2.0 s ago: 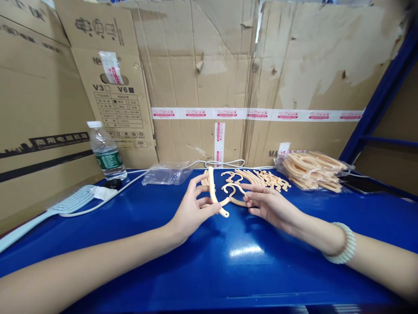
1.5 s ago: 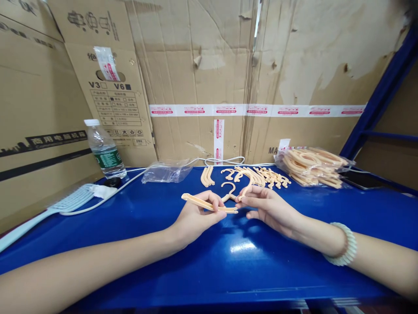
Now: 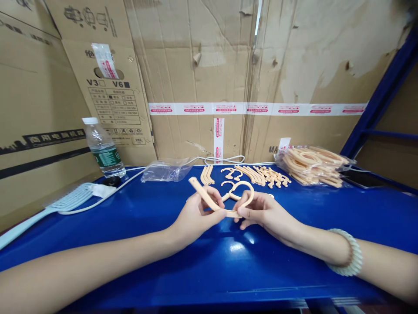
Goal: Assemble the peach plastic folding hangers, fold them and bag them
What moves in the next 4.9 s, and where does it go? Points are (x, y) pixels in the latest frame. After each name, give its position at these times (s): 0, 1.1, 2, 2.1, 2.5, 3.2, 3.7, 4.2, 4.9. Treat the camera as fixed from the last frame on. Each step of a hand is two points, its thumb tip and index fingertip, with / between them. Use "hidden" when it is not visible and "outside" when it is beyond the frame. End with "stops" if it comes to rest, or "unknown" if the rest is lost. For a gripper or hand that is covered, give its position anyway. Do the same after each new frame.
peach plastic hanger arm: (210, 200) (208, 195) (205, 192) (205, 192) (206, 194) (204, 198) (203, 196) (208, 189) (210, 201)
peach plastic hanger hook: (246, 188) (224, 184) (218, 187) (217, 188) (216, 192) (220, 195) (224, 183) (232, 175) (229, 185)
peach plastic hanger arm: (248, 173) (246, 172) (236, 174) (243, 169) (246, 185) (246, 190) (247, 188) (251, 196) (248, 197)
left hand: (229, 212)/(219, 203) (230, 214)/(219, 201) (229, 212)/(218, 200) (230, 212)/(218, 200) (231, 214)/(220, 200) (231, 218)/(219, 210) (228, 212)/(217, 208) (203, 185)/(201, 182) (209, 210)/(211, 201)
right hand: (234, 211)/(240, 210) (251, 181)/(246, 185) (248, 186)/(248, 173) (247, 192)/(245, 175) (236, 210)/(235, 201) (232, 219)/(233, 209) (231, 213)/(232, 203) (263, 196)/(261, 197) (260, 207)/(254, 198)

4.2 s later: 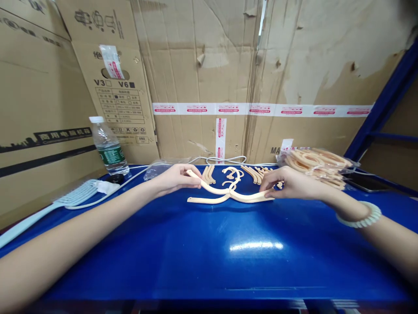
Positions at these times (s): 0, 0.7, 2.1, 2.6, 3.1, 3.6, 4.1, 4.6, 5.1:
peach plastic hanger arm: (209, 188) (211, 200) (213, 198) stops
peach plastic hanger hook: (234, 174) (230, 185) (230, 182) stops
left hand: (204, 184)/(203, 181) (210, 209)/(212, 200) (202, 202)/(208, 200) (203, 201)/(208, 198) (200, 184)/(204, 185) (197, 184)/(204, 184) (195, 180)/(203, 182) (194, 182)/(207, 178) (195, 182)/(206, 180)
right hand: (264, 197)/(262, 198) (261, 207)/(255, 199) (269, 201)/(267, 200) (268, 200)/(267, 199) (281, 203)/(268, 196) (281, 203)/(268, 196) (280, 203)/(266, 195) (273, 189)/(263, 186) (241, 171)/(235, 172)

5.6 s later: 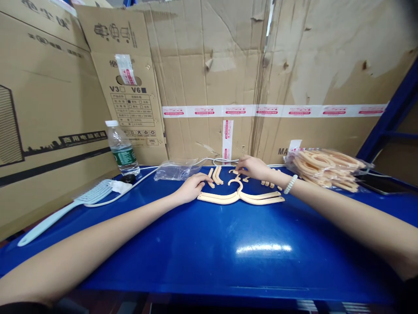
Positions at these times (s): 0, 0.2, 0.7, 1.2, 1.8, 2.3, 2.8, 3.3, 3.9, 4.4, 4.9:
peach plastic hanger arm: (210, 175) (208, 176) (209, 166) (239, 191) (219, 193) (221, 198) (222, 200) (225, 193) (220, 190) stops
peach plastic hanger hook: (240, 171) (248, 154) (256, 179) (245, 196) (262, 183) (251, 184) (255, 185) (245, 190) (237, 182) stops
peach plastic hanger arm: (260, 174) (260, 174) (260, 174) (260, 174) (260, 174) (260, 174) (260, 174) (260, 174) (260, 174) (261, 173) (251, 179)
left hand: (203, 183)/(213, 184) (204, 183)/(211, 186) (211, 174)/(214, 176) (239, 200)/(238, 188) (238, 202)/(225, 198) (238, 205)/(228, 204) (244, 212)/(235, 211) (246, 218)/(236, 201) (241, 206)/(234, 203) (240, 204)/(234, 202) (241, 207)/(233, 199)
right hand: (236, 171)/(237, 171) (245, 155)/(244, 158) (254, 185)/(251, 185) (249, 200)/(245, 194) (250, 200)/(250, 199) (247, 204)/(244, 206) (245, 207)/(250, 208) (240, 216)/(241, 215) (264, 182)/(256, 185) (260, 175)/(260, 179) (262, 177)/(262, 173)

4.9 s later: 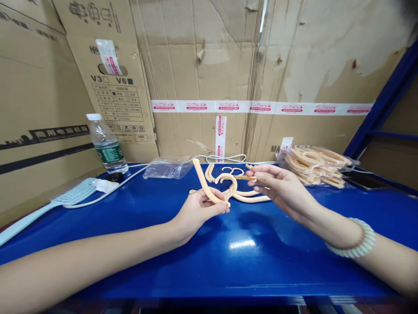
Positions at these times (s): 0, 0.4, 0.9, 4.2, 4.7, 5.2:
peach plastic hanger arm: (206, 188) (204, 189) (206, 190) (215, 199) stops
peach plastic hanger hook: (229, 178) (221, 183) (218, 189) (229, 182) stops
peach plastic hanger arm: (240, 177) (242, 178) (248, 183) (250, 195) stops
left hand: (231, 206)/(223, 198) (231, 207)/(224, 200) (234, 212)/(225, 202) (205, 206)/(210, 203) (207, 209)/(213, 203) (214, 209)/(210, 204)
right hand: (253, 174)/(253, 171) (247, 182)/(254, 180) (238, 204)/(237, 192) unknown

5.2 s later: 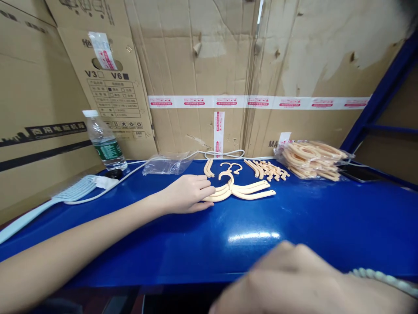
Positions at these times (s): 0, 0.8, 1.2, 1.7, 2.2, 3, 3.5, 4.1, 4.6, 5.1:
peach plastic hanger arm: (206, 168) (206, 168) (206, 168) (206, 168) (206, 168) (198, 168) (207, 159) (205, 180) (207, 190) (209, 197)
peach plastic hanger hook: (236, 167) (236, 167) (236, 167) (236, 167) (236, 167) (242, 161) (240, 165) (249, 164) (238, 173) (242, 179)
left hand: (213, 202)/(209, 198) (211, 196)/(215, 193) (209, 195)/(213, 189) (199, 173)/(205, 174) (204, 175)/(209, 171) (194, 176)/(201, 179) (207, 168)/(210, 170) (227, 196)/(215, 188) (229, 201)/(218, 200) (234, 208)/(225, 208)
right hand: (249, 283)/(226, 272) (256, 195)/(250, 188) (255, 192)/(250, 182) (265, 164)/(281, 172) (264, 167)/(265, 171) (240, 167)/(242, 167) (249, 163)/(247, 163) (237, 185)/(238, 182) (233, 195)/(231, 195) (230, 202)/(235, 203)

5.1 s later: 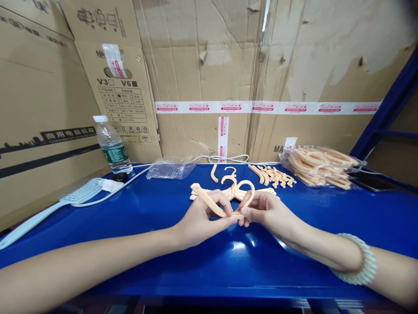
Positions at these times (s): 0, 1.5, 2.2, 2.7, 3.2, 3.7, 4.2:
peach plastic hanger arm: (213, 205) (207, 192) (205, 191) (206, 193) (210, 195) (209, 192) (209, 191)
peach plastic hanger hook: (248, 187) (232, 177) (225, 177) (221, 187) (222, 193) (226, 190) (227, 182)
peach plastic hanger arm: (258, 173) (260, 171) (250, 167) (248, 176) (251, 184) stops
left hand: (239, 217)/(229, 217) (234, 209)/(229, 200) (235, 208)/(227, 201) (237, 212)/(227, 203) (236, 215)/(230, 208) stops
right hand: (235, 210)/(240, 211) (259, 170)/(257, 171) (257, 175)/(259, 161) (241, 203)/(241, 193) (238, 208)/(236, 200) (236, 214)/(238, 204) (232, 214)/(236, 204)

